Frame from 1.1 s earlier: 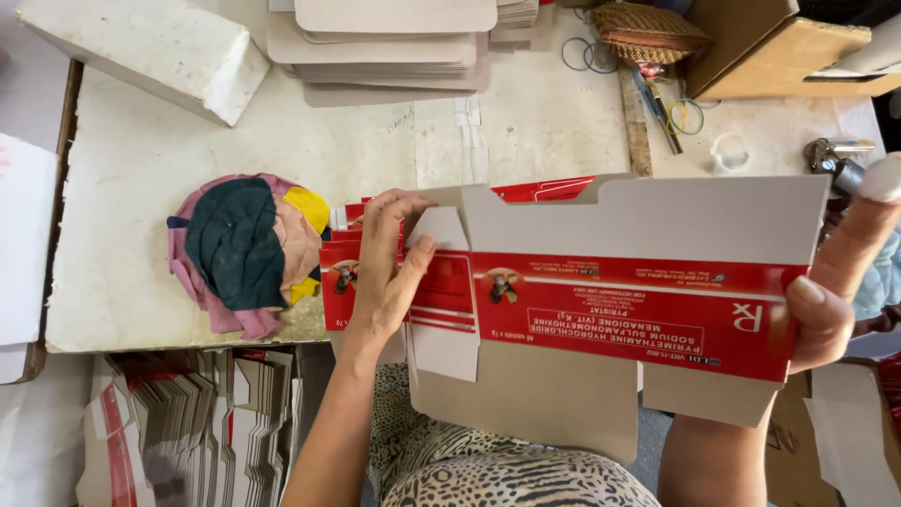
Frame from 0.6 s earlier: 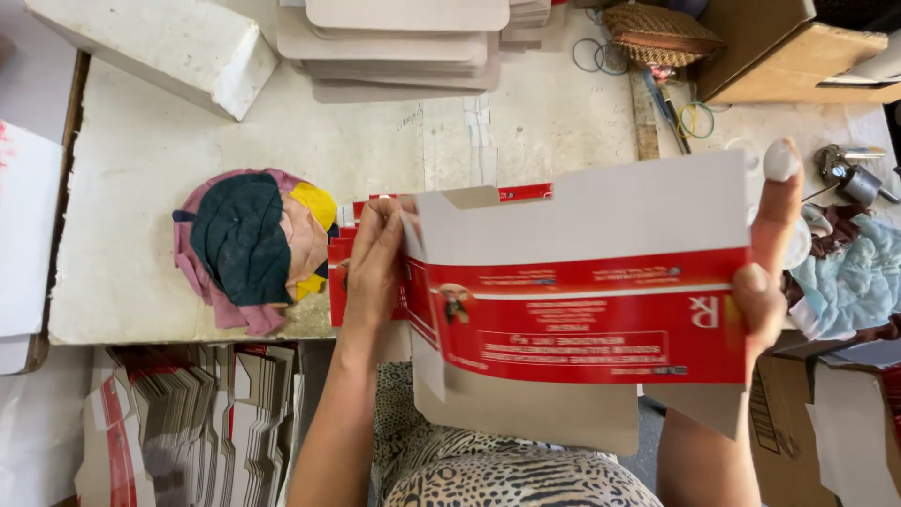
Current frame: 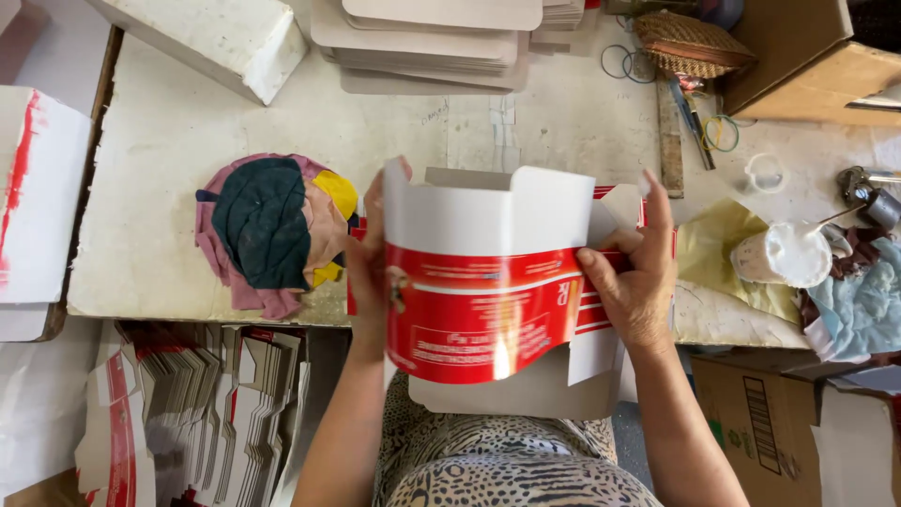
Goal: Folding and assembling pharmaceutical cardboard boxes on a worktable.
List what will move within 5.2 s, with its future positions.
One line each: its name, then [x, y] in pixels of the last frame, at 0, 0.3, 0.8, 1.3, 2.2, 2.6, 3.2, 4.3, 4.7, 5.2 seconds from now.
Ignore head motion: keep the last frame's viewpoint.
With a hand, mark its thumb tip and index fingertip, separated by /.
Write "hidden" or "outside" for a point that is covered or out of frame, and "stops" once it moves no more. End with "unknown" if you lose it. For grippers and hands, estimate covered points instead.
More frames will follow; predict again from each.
red and white pharmaceutical carton: [504, 289] [496, 293] [518, 296] [528, 293] [534, 300] [527, 300] [527, 298] [520, 303] [534, 338] [558, 351]
left hand: [338, 222]/[387, 193] [324, 245]/[360, 223] [410, 239]/[366, 174] [482, 313]/[415, 244] [482, 309]/[409, 243] [483, 310]/[412, 248] [486, 310]/[407, 249] [480, 312]/[413, 278] [530, 308]/[564, 237] [564, 322]/[567, 272]
right hand: [572, 252]/[651, 179] [575, 262]/[658, 190] [582, 276]/[655, 208] [594, 272]/[695, 205] [817, 301]/[793, 248] [703, 253]/[701, 217] [700, 248]/[684, 221] [555, 276]/[525, 251] [646, 306]/[763, 269] [619, 407]/[656, 285]

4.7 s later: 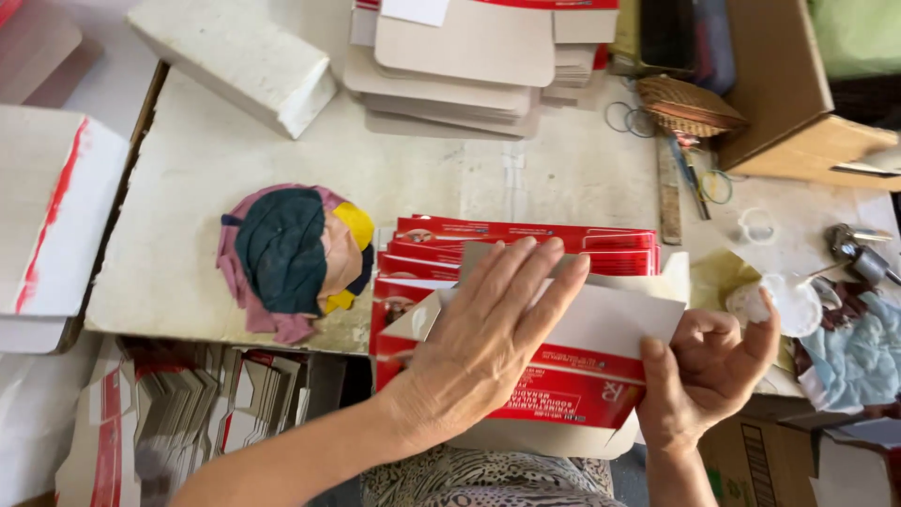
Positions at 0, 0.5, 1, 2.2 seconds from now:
red and white pharmaceutical carton: [542, 359] [566, 372] [583, 380] [524, 327]
left hand: [540, 329]/[575, 261] [572, 344]/[575, 297] [606, 418]/[575, 412] [513, 339]/[504, 207]
right hand: [650, 333]/[759, 302] [624, 430]/[659, 311] [576, 320]/[549, 221] [540, 297]/[552, 183]

